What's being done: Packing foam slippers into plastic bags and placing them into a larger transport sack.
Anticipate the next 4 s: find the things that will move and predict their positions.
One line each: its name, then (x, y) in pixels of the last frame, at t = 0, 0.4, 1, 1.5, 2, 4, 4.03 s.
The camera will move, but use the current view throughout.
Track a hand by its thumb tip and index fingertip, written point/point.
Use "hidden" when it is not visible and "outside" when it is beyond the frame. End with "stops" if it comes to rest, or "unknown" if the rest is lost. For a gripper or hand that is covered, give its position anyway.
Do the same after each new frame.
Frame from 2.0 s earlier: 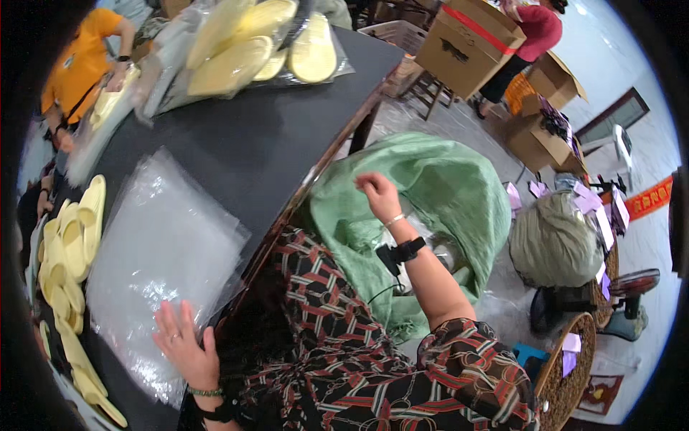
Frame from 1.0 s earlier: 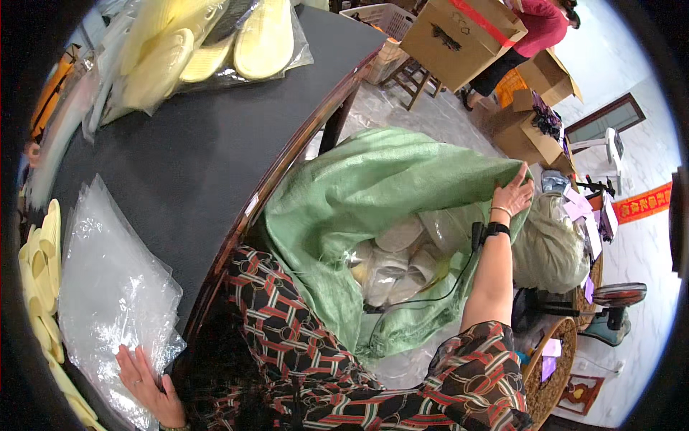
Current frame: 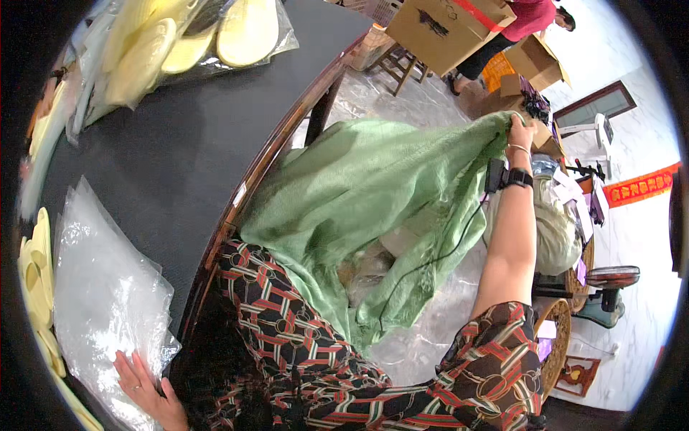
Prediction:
large green woven sack: (371, 215) (355, 207) (349, 202) (355, 219) (317, 303) stops
pair of white foam slippers: hidden hidden hidden (405, 236) (405, 236) (404, 187) (401, 175)
clear plastic slipper bag: hidden hidden hidden (405, 236) (405, 236) (410, 164) (413, 146)
right hand: (507, 114)/(518, 117) (397, 184)/(431, 198) (411, 94)/(422, 89) (475, 224)/(474, 210) (426, 219)/(426, 222) (440, 185)/(447, 166) (445, 173)/(448, 153)

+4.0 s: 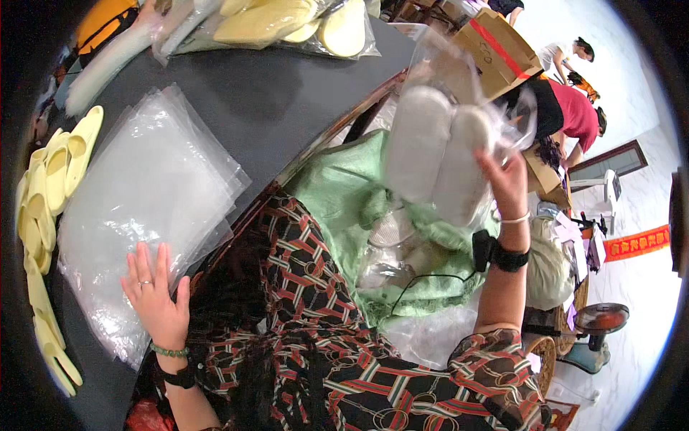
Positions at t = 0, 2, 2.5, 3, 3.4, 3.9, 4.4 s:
pair of white foam slippers: (441, 154) (115, 233) (129, 224) (124, 222) (123, 220) (133, 213) (81, 308)
clear plastic slipper bag: (452, 135) (121, 235) (132, 228) (131, 227) (130, 225) (135, 227) (138, 219)
left hand: (177, 278)/(157, 246) (52, 254)/(60, 240) (84, 289)/(90, 272) (65, 288)/(86, 243) (130, 280)/(114, 228) (137, 218)/(133, 193) (79, 308)/(76, 292)
right hand: (472, 155)/(475, 145) (177, 206)/(172, 150) (202, 242)/(187, 177) (184, 151)/(181, 123) (201, 200)/(165, 134) (221, 203)/(173, 133) (220, 203)/(176, 133)

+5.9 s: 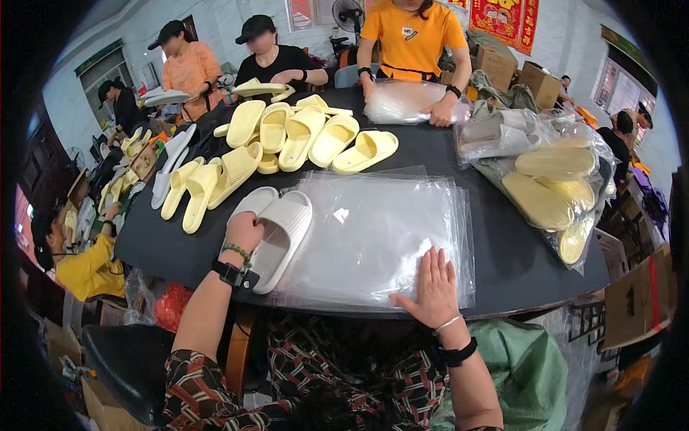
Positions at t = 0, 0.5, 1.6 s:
pair of white foam slippers: (269, 235) (319, 258) (222, 116)
left hand: (261, 222)/(255, 225) (325, 257)/(320, 251) (214, 102)/(210, 95)

